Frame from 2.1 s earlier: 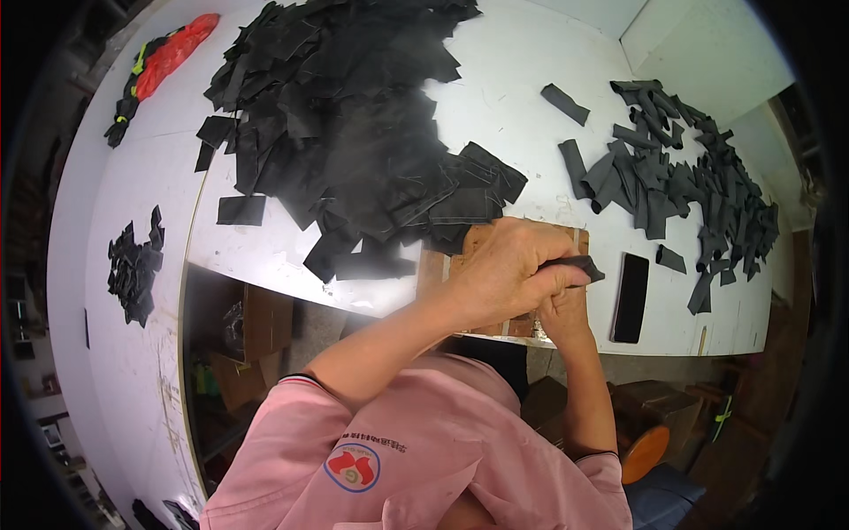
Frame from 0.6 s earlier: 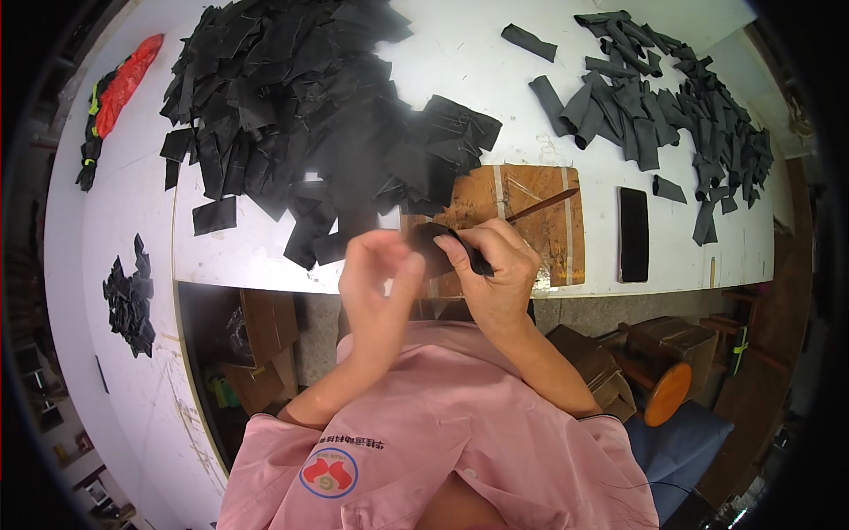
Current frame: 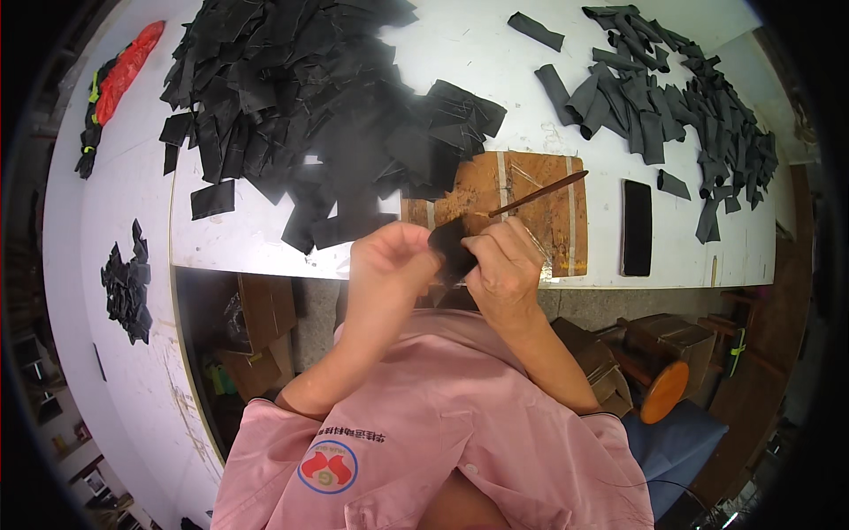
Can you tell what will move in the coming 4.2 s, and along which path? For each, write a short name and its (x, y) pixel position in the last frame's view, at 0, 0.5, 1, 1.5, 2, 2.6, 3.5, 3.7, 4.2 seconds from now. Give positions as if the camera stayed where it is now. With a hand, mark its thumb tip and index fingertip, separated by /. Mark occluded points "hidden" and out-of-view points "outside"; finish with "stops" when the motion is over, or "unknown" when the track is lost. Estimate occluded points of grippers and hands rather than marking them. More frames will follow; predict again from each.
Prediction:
dark grey fabric sleeve: (451, 249) (466, 223) (488, 218) (516, 283) (552, 219) (555, 204) (551, 194) (553, 195) (528, 194)
left hand: (440, 246)/(436, 249) (456, 239)/(456, 232) (471, 243)/(469, 215) (501, 301)/(527, 247) (506, 163)/(593, 136) (540, 204)/(547, 176) (572, 215)/(561, 202) (585, 204)/(580, 197) (514, 168)/(526, 162)
right hand: (472, 255)/(478, 242) (485, 244)/(482, 231) (497, 261)/(498, 258) (536, 254)/(532, 262) (584, 151)/(571, 178) (556, 190)/(561, 192) (531, 209)/(526, 206) (528, 206)/(523, 203) (523, 222)/(543, 223)

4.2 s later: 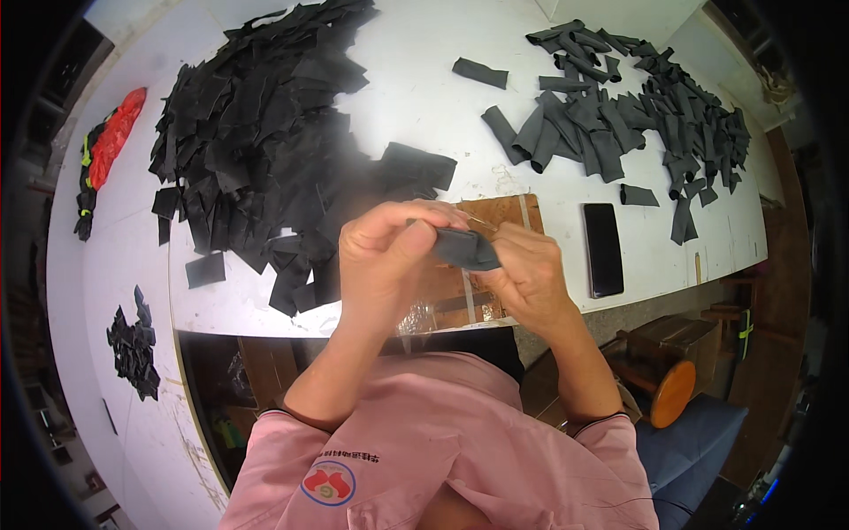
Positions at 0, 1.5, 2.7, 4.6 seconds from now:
dark grey fabric sleeve: hidden (387, 245) (459, 328) (453, 268)
left hand: (428, 233)/(444, 223) (383, 257)/(393, 238) (438, 312)/(441, 302) (430, 233)/(459, 203)
right hand: (464, 271)/(488, 266) (449, 306)/(453, 308) (459, 321)/(467, 320) (488, 217)/(488, 236)

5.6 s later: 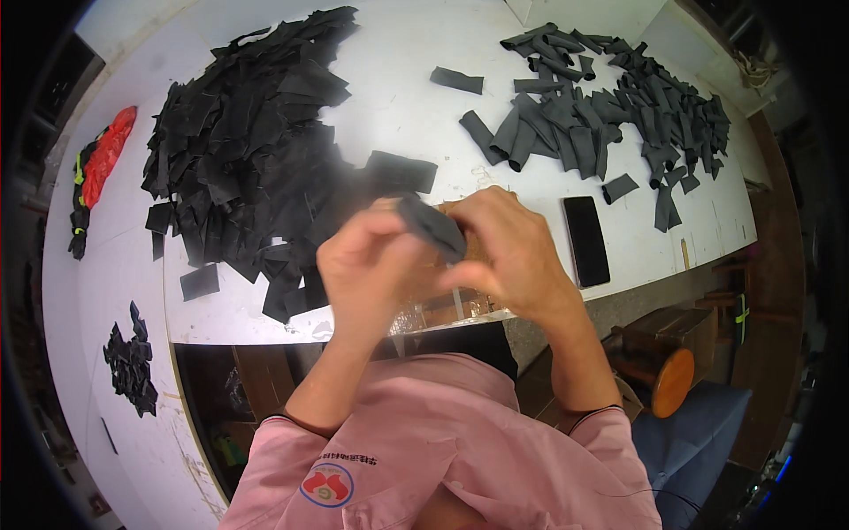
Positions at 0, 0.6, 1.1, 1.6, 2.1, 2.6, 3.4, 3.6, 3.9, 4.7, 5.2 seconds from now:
dark grey fabric sleeve: (431, 228) (455, 236) (455, 236) (422, 237) hidden hidden hidden hidden hidden hidden hidden
flat black fabric piece: hidden hidden hidden hidden hidden (339, 216) (342, 253) (345, 246) (363, 235) (344, 225) (344, 225)
left hand: (415, 239)/(413, 229) (471, 249)/(468, 231) (465, 241)/(468, 222) (388, 221)/(396, 215) (391, 219)/(377, 195) (322, 196)/(323, 201) (322, 252)/(314, 239) (326, 243)/(326, 244) (332, 225)/(334, 218) (306, 187)/(297, 194) (253, 221)/(220, 211)
right hand: (447, 239)/(463, 226) (445, 253)/(447, 238) (444, 257)/(450, 243) (434, 261)/(461, 258) (540, 158)/(508, 177) (416, 292)/(417, 302) (372, 275)/(374, 283) (378, 250)/(382, 263) (347, 280)/(348, 263) (385, 254)/(377, 223) (389, 242)/(383, 210)

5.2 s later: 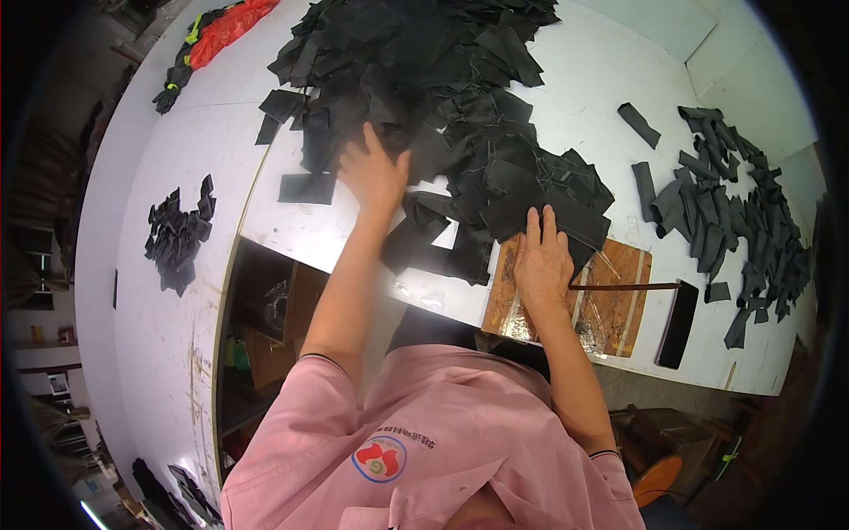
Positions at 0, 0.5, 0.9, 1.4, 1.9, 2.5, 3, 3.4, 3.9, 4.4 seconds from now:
bunch of black fabric pieces: (365, 132) (364, 126) (465, 157) (462, 187) (462, 187) hidden hidden hidden hidden hidden
handful of black fabric pieces: hidden hidden (339, 149) (339, 149) (353, 111) (488, 171) (486, 177) hidden hidden hidden
dark grey fabric sleeve: (306, 188) (306, 188) (306, 188) (306, 188) (306, 188) (306, 188) (326, 196) (505, 225) (563, 272) (548, 275)
left hand: (393, 154)/(363, 129) (361, 130)/(359, 129) (480, 178)/(479, 173) (405, 159)/(374, 122) (352, 126)/(351, 122) (494, 192)/(476, 155) (330, 190)/(320, 192) (496, 213)/(476, 182) (515, 297)/(518, 272) (515, 278)/(514, 273)

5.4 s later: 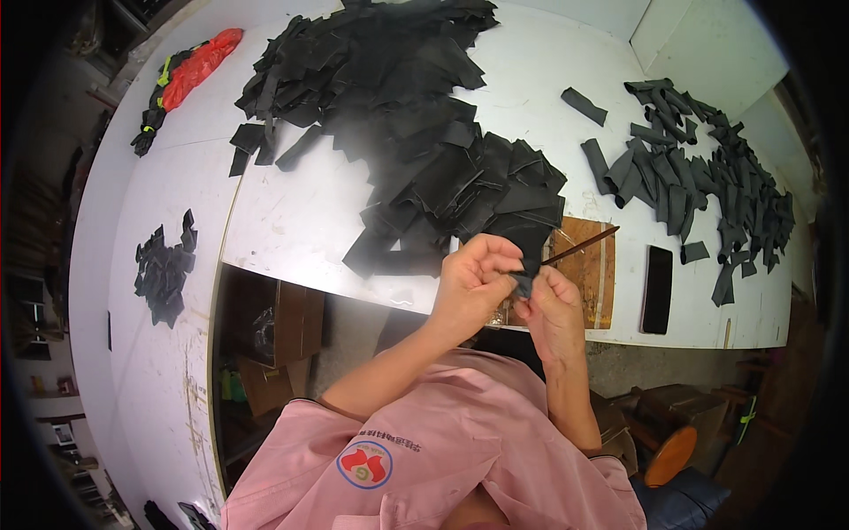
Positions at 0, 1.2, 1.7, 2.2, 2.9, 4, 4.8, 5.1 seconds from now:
dark grey fabric sleeve: (523, 252) (561, 234) (569, 238) (566, 231) (585, 254) hidden (662, 228) (662, 228)
dark grey fabric sleeve: hidden hidden hidden hidden hidden hidden (493, 225) (529, 255)
left hand: (511, 284)/(519, 258) (538, 220)/(558, 206) (549, 229)/(554, 207) (553, 238)/(550, 226) (596, 248)/(588, 246) (407, 155)/(411, 128) (469, 200)/(468, 199) (520, 259)/(517, 255)
right hand: (533, 280)/(528, 291) (575, 226)/(564, 243) (570, 227)/(561, 241) (554, 260)/(574, 260) (557, 264)/(559, 259) (697, 196)/(656, 192) (516, 269)/(520, 255) (537, 269)/(544, 259)

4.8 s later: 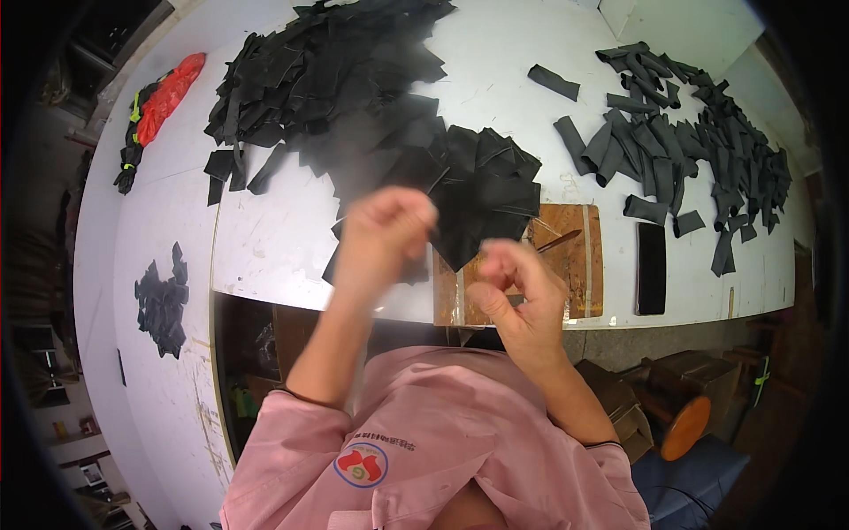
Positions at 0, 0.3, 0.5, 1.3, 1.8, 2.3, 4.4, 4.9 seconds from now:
dark grey fabric sleeve: (455, 232) (497, 259) (500, 262) (523, 331) (542, 293) (542, 296) (535, 240) (535, 237)
left hand: (426, 209)/(425, 208) (488, 265)/(483, 261) (490, 258)/(481, 245) (510, 339)/(540, 289) (535, 270)/(537, 251) (533, 284)/(535, 254) (515, 239)/(519, 201) (525, 247)/(523, 243)
right hand: (482, 278)/(484, 263) (507, 273)/(512, 262) (515, 267)/(516, 258) (543, 311)/(536, 310) (557, 292)/(564, 292) (565, 278)/(566, 284) (539, 229)/(538, 248) (532, 260)/(550, 258)

